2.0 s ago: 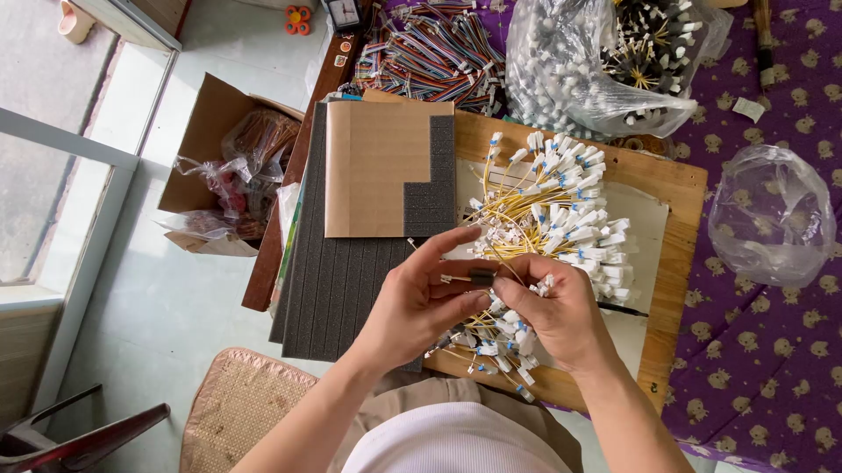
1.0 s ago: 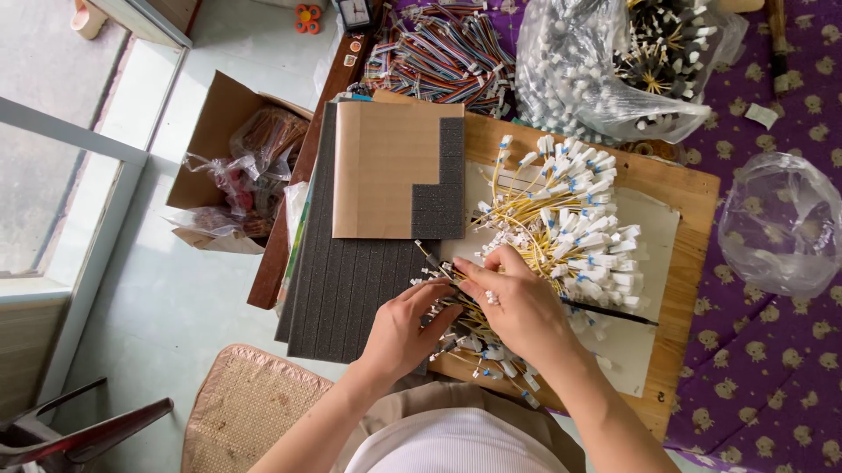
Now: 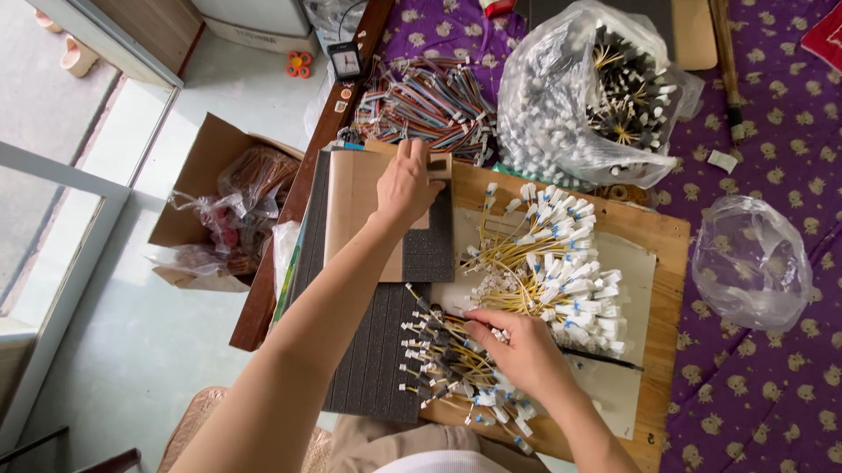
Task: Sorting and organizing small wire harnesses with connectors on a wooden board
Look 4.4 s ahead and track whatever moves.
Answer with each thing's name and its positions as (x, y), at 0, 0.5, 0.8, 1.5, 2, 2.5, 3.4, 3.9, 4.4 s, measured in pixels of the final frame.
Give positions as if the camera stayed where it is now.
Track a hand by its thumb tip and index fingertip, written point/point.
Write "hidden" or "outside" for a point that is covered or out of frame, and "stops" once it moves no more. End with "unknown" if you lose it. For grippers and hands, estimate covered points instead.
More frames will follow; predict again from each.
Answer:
small bunch of yellow wires: (501, 336) (500, 331) (502, 332) (501, 335) (522, 344) (524, 351) (548, 360) (517, 340) (518, 345)
yellow wire with white connectors: (463, 319) (460, 322) (466, 325) (465, 324) (471, 333) (469, 328) (460, 342) hidden hidden
small gray foam pad: (437, 166) (433, 338) (461, 330) (462, 330) (465, 324) (466, 332) hidden hidden hidden
left hand: (440, 184)/(424, 161) (423, 340)/(427, 341) (460, 335)/(457, 340) (458, 326)/(456, 335) (424, 310)/(472, 324) (454, 332)/(464, 316) (452, 349)/(454, 335) (536, 357)/(519, 332) (532, 370)/(520, 349)
right hand: (467, 332)/(466, 314) (473, 333)/(459, 323) (477, 330)/(462, 319) (478, 328)/(463, 317) (481, 341)/(478, 344) (482, 341)/(476, 342) (533, 295)/(513, 277) (556, 301)/(508, 258) (531, 285)/(518, 258)

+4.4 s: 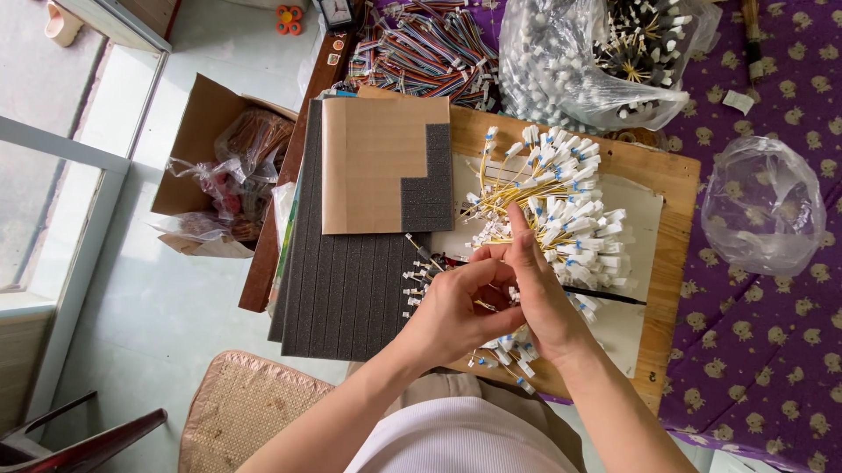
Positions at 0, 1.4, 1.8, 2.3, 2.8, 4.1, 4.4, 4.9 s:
small bunch of yellow wires: (514, 294) (485, 269) (496, 262) (497, 256) (500, 265) (502, 266) (500, 266) (522, 264)
yellow wire with white connectors: hidden (465, 253) (455, 262) (460, 261) (462, 266) (467, 269) stops
small gray foam pad: hidden (417, 184) (417, 184) (417, 184) (416, 188) (460, 279) (462, 277) (470, 254)
left hand: (529, 318)/(517, 298) (459, 247)/(458, 246) (435, 252)/(434, 256) (439, 252)/(437, 260) (426, 198)/(415, 180) (458, 280)/(419, 232) (465, 268)/(420, 238) (427, 254)/(464, 278)
right hand: (527, 231)/(516, 208) (461, 263)/(470, 302) (466, 265)/(462, 272) (465, 272)/(469, 267) (469, 271)/(470, 274) (477, 272)/(469, 263) (474, 274)/(465, 266) (485, 279)/(485, 282)

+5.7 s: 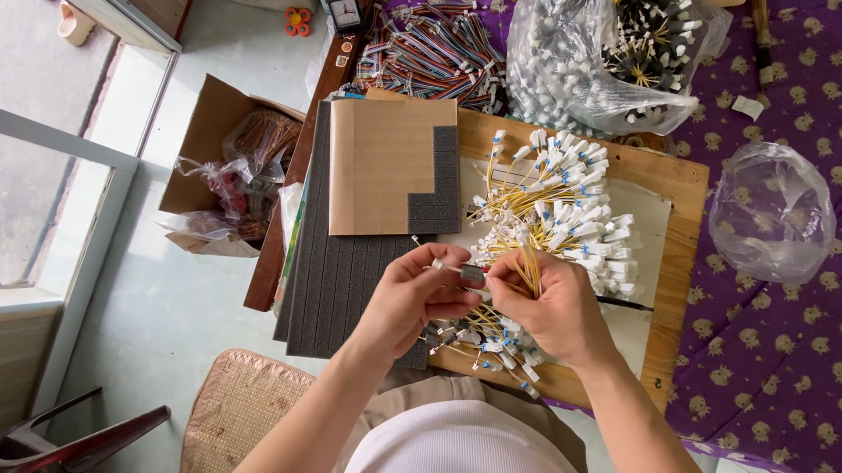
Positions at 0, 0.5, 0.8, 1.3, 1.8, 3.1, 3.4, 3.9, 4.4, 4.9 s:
small bunch of yellow wires: (529, 272) (527, 267) (527, 261) (543, 257) (510, 283) (504, 261) (510, 262) (510, 262) (513, 264) (513, 270)
yellow wire with white connectors: (476, 276) (481, 283) (480, 270) (509, 252) (429, 371) hidden hidden hidden hidden hidden
small gray foam pad: (472, 276) (479, 282) (480, 269) (507, 248) hidden hidden hidden hidden hidden hidden
small gray foam pad: (421, 201) (421, 201) (421, 201) (421, 201) (421, 201) (421, 205) (425, 225) (432, 268) (466, 271) (471, 274)
left hand: (458, 264)/(468, 257) (480, 300)/(471, 232) (482, 277)/(481, 249) (515, 322)/(521, 301) (459, 341)/(454, 341) (426, 214)/(410, 204) (426, 218)/(402, 208) (435, 277)/(426, 284) (470, 276)/(458, 293) (474, 267)/(460, 284)
right hand: (488, 284)/(488, 289) (487, 284)/(487, 286) (493, 264)/(486, 271) (529, 245)/(513, 247) (506, 297)/(490, 293) (474, 273)/(477, 266) (481, 267)/(480, 272) (478, 268)/(472, 267) (481, 271)/(468, 264) (486, 275)/(472, 265)

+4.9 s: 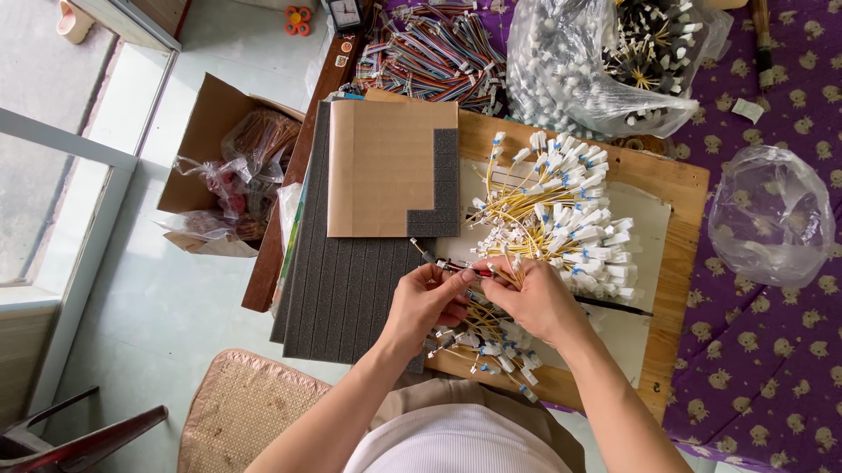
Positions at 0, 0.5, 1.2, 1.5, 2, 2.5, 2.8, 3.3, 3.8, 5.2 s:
small bunch of yellow wires: (512, 275) (545, 271) (538, 288) (535, 274) (533, 273) (515, 279) (510, 282) (501, 277) (506, 278) (514, 275)
yellow wire with white connectors: (472, 272) (477, 274) (472, 282) (478, 277) (475, 282) (457, 298) hidden hidden hidden hidden
small gray foam pad: (470, 279) (474, 258) (469, 271) (476, 275) (473, 281) hidden hidden hidden hidden hidden
small gray foam pad: hidden hidden (423, 215) (423, 215) (423, 215) (423, 215) (423, 215) (415, 214) (409, 213) (466, 281)
left hand: (473, 271)/(458, 288) (432, 259)/(475, 277) (440, 251)/(464, 243) (480, 301)/(469, 227) (487, 307)/(478, 241) (477, 298)/(462, 275) (446, 253)/(450, 256) (425, 229)/(418, 205) (429, 231)/(405, 215) (459, 271)/(411, 232)
right hand: (485, 280)/(471, 269) (492, 277)/(494, 274) (485, 287)/(484, 284) (495, 280)/(491, 290) (485, 288)/(481, 297) (492, 268)/(486, 279) (474, 268)/(470, 269) (481, 281)/(477, 270) stops

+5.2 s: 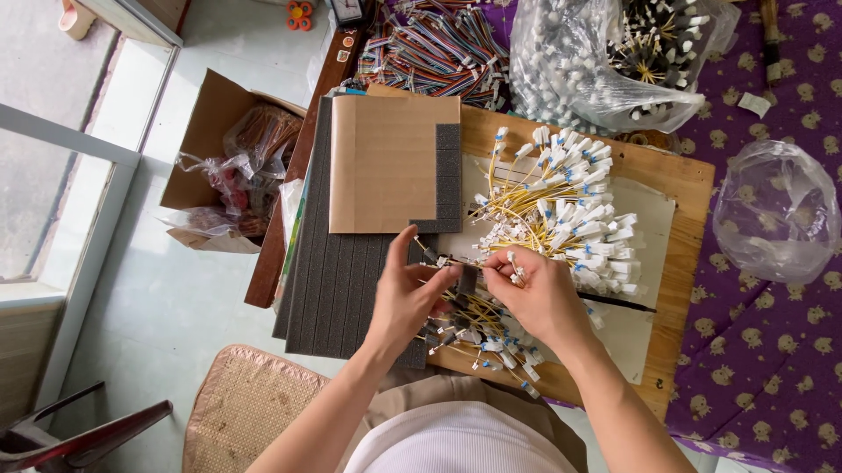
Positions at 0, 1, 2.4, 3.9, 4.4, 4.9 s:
small bunch of yellow wires: (516, 273) (533, 289) (517, 276) stops
yellow wire with white connectors: (471, 265) (472, 284) hidden hidden hidden hidden
small gray foam pad: (422, 226) (422, 226) (422, 226) (455, 280) (468, 276) (469, 278)
left hand: (460, 269)/(412, 230) (430, 250)/(449, 225) (446, 247)/(443, 255) (450, 283)/(428, 217) (467, 281)/(431, 225) (470, 278)/(435, 234)
right hand: (485, 276)/(483, 271) (483, 289)/(481, 290) (486, 261)/(472, 260) (485, 278)/(478, 268) stops

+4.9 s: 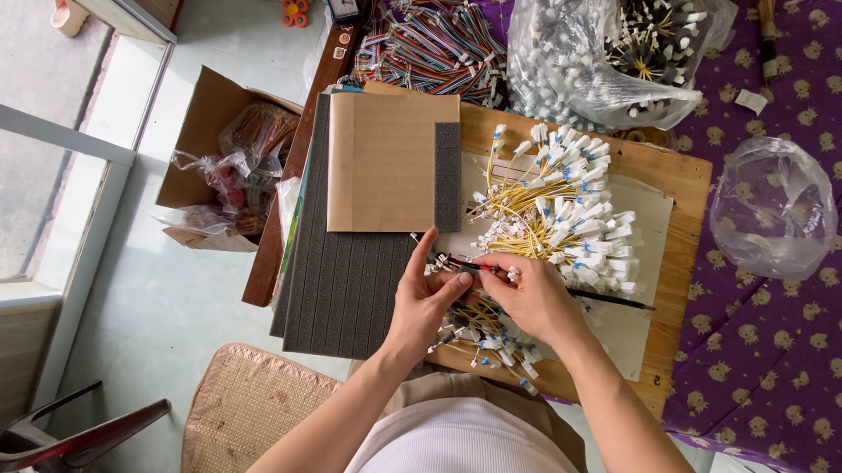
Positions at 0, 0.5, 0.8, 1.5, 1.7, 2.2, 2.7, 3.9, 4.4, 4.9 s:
small bunch of yellow wires: (513, 275) (510, 275) (511, 276) (513, 275) (514, 275) (514, 275) (511, 276) (533, 288) (537, 297) (537, 301)
yellow wire with white connectors: (467, 269) (467, 269) (467, 268) (468, 269) (468, 269) (468, 269) (469, 269) (483, 282) stops
left hand: (469, 278)/(433, 234) (471, 277)/(438, 232) (471, 278)/(437, 235) (470, 274)/(439, 236) (469, 278)/(438, 236) (472, 278)/(437, 233) (470, 276)/(436, 234) (470, 289)/(483, 274) (477, 294)/(475, 285) (437, 253)/(462, 230)
right hand: (484, 277)/(476, 270) (487, 277)/(476, 268) (487, 275)/(476, 266) (487, 274)/(478, 265) (487, 276)/(478, 267) (490, 278)/(478, 267) (487, 277)/(476, 267) (488, 288)/(488, 291) (489, 282)/(482, 283) (490, 285)/(485, 290)

